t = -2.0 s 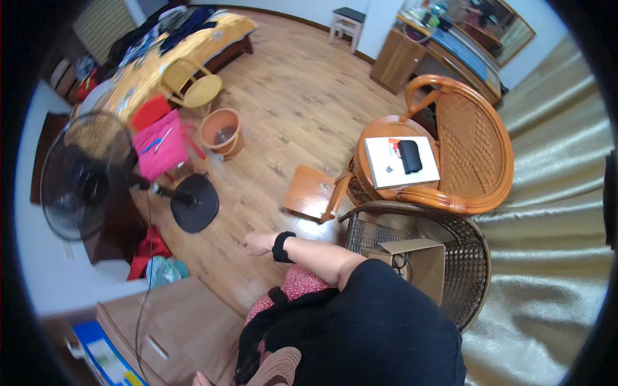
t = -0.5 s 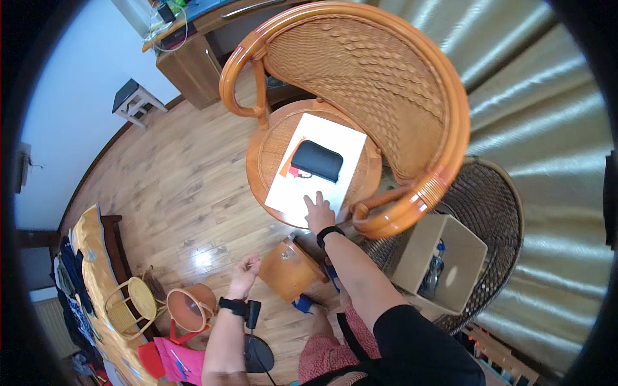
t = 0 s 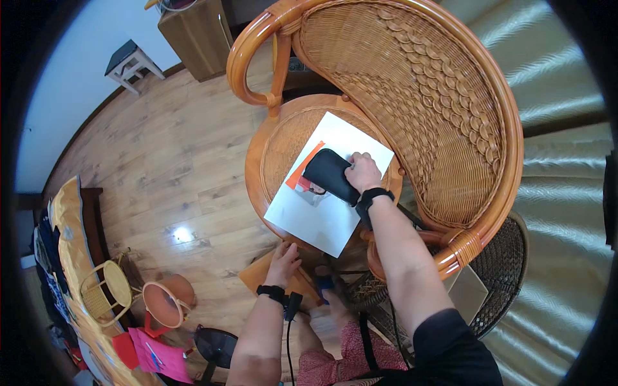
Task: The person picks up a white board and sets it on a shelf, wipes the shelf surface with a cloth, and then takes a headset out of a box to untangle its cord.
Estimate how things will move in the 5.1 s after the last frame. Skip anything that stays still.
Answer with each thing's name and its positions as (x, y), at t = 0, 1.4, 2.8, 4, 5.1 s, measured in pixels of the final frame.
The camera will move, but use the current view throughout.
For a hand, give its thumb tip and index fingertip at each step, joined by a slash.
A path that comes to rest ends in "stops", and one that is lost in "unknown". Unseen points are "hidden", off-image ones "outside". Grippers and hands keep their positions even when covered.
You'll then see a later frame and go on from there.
flat white OZLANA box: (328, 185) (292, 236) (336, 383) (280, 381) outside
black pouch with orange packet: (330, 176) (248, 273) (436, 278) (435, 286) hidden
left hand: (293, 244)/(290, 241) (233, 292)/(225, 277) outside outside outside
right hand: (350, 169)/(353, 160) (271, 283)/(257, 266) (448, 290)/(451, 282) (362, 312)/(362, 303) outside

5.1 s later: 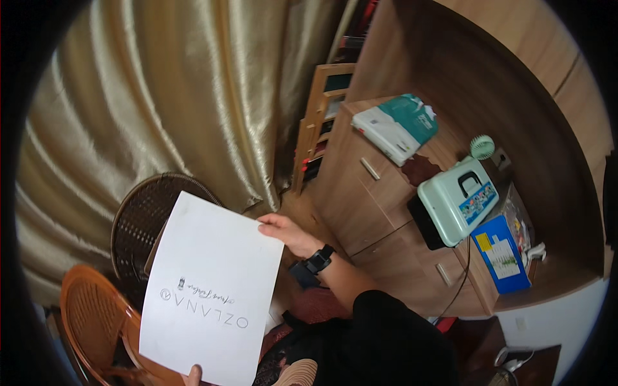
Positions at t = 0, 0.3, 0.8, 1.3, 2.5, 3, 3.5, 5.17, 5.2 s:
flat white OZLANA box: (210, 291) (255, 226) (324, 152) (292, 138) (296, 134) (341, 132) (366, 114) hidden hidden
teal and white paper pack: (396, 127) (396, 127) (396, 127) (396, 127) (396, 120) (427, 98) (402, 114) (391, 136) (391, 134)
left hand: (196, 368)/(182, 354) (210, 299)/(203, 278) (273, 186)/(266, 174) (239, 139)/(243, 136) (245, 125)/(243, 121) (301, 129)/(299, 121) (370, 120)/(365, 117) (405, 95)/(405, 95) (406, 92)/(407, 91)
right hand: (260, 227)/(253, 225) (341, 166)/(332, 164) (372, 164)/(365, 159) (399, 169)/(401, 176) (409, 133)/(406, 133) (444, 107)/(443, 106) (417, 128)/(414, 128) (436, 117)/(441, 123) (435, 115)/(441, 120)

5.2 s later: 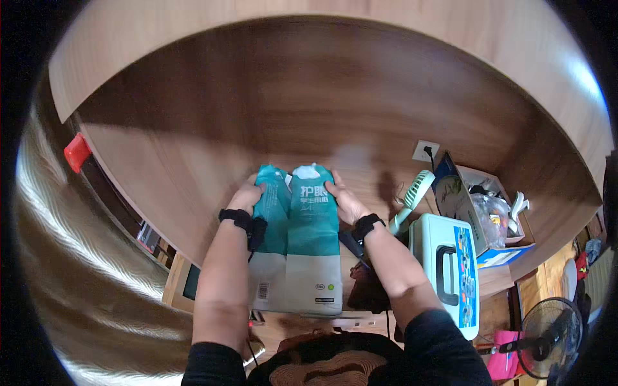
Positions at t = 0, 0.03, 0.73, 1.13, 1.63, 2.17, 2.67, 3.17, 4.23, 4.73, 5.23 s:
flat white OZLANA box: hidden hidden hidden hidden hidden hidden (260, 272) (290, 262) stops
teal and white paper pack: (295, 243) (294, 243) (298, 248) (295, 248) (284, 245) (289, 244) (286, 212) (289, 199) (286, 194) (290, 202) (290, 202)
left hand: (268, 183)/(266, 177) (267, 181)/(264, 172) (292, 208)/(292, 191) (286, 205)/(284, 187) (302, 295)/(306, 246) unknown
right hand: (327, 183)/(333, 175) (324, 181)/(330, 171) (304, 176)/(305, 173) (301, 185)/(301, 182) (303, 188)/(308, 178) (318, 310)/(332, 276) (307, 270)/(326, 241) (308, 247)/(322, 215) (290, 253)/(298, 221) (485, 311)/(482, 300) (474, 304)/(462, 285)

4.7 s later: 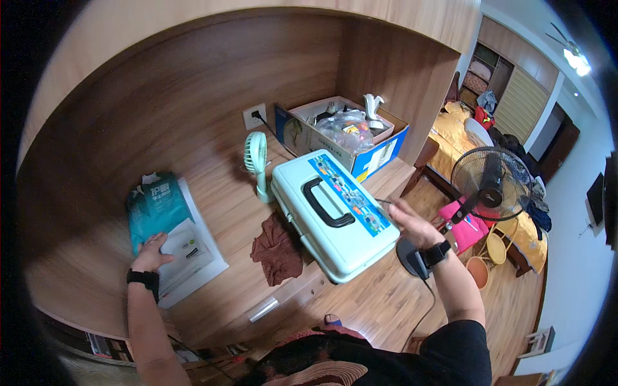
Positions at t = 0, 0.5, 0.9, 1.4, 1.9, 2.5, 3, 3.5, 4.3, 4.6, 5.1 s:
mint toolbox with black handle: (333, 212) (331, 213) (330, 216) (229, 219) (148, 214) (139, 218) (135, 214) (137, 221) stops
brown cloth: (277, 249) (277, 249) (277, 249) (277, 249) (277, 249) (277, 249) (277, 249) (271, 249) (235, 232) (228, 196) (206, 192)
left hand: (171, 263)/(163, 235) (256, 262)/(242, 242) (330, 251)/(300, 246) (225, 297)/(186, 268) (125, 244)/(120, 238) (149, 249)/(124, 232) (161, 259)/(133, 224) (246, 300)/(232, 282) (240, 296)/(237, 288) (237, 293)/(234, 288) (245, 297)/(239, 292)
right hand: (391, 208)/(385, 201) (375, 210)/(357, 202) (375, 214)/(360, 201) (292, 219)/(275, 189) (158, 189)/(167, 184) (166, 199)/(172, 194) (164, 219)/(168, 210) (263, 269)/(256, 245) (232, 243)/(221, 230) (219, 200)/(221, 185) (199, 202)/(197, 193)

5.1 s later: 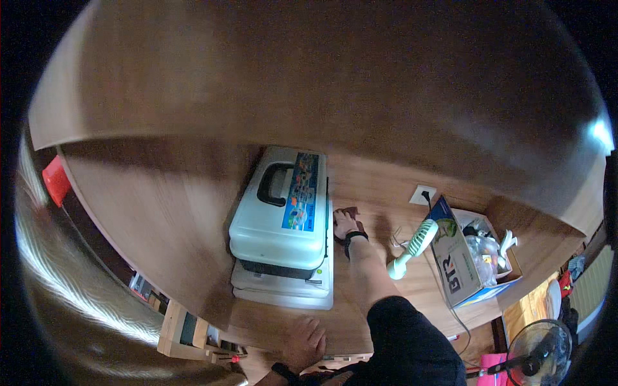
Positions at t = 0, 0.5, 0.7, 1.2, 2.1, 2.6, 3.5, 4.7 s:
brown cloth: (347, 221) (357, 302) (404, 311) (426, 326) (480, 321) (396, 328) (370, 337) outside
left hand: (323, 337)/(322, 330) (322, 331)/(323, 327) (317, 334)/(320, 330) (334, 337)/(334, 332) (390, 363)/(392, 357) outside outside outside
right hand: (332, 223)/(335, 213) (351, 321)/(340, 303) (396, 323)/(393, 306) (414, 339)/(410, 324) (481, 322)/(478, 316) (395, 328)/(394, 312) (374, 308)/(365, 300) outside

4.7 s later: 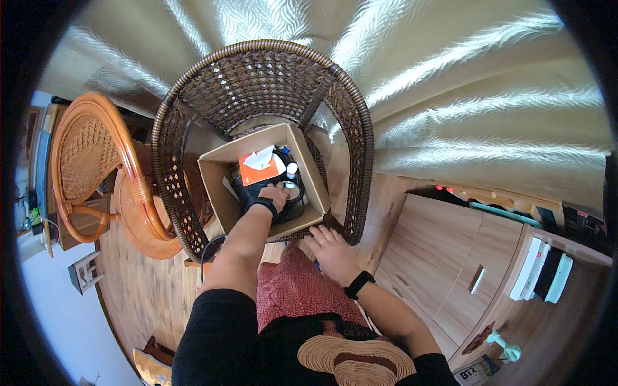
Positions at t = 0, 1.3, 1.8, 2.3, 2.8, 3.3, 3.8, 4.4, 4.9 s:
black pouch with orange packet: (259, 177) (259, 177) (253, 176) (236, 182) (236, 182) (236, 182) (267, 196) (282, 191) (288, 187)
black power cord with plug: (293, 201) (284, 202) (277, 197) (269, 178) (292, 212) (312, 196) (299, 236) (386, 358) (482, 270)
left hand: (281, 202)/(287, 190) (273, 201)/(271, 197) (255, 159)/(253, 168) (255, 164)/(258, 173) (308, 223)/(308, 217) (334, 297)/(337, 278) (253, 196)/(245, 164) (277, 208)/(266, 192) (281, 183)/(278, 175)
right hand: (317, 250)/(311, 236) (309, 238)/(302, 226) (312, 237)/(302, 226) (312, 234)/(303, 223) (291, 218)/(293, 191) (295, 191)/(292, 187) (326, 251)/(305, 234) unknown

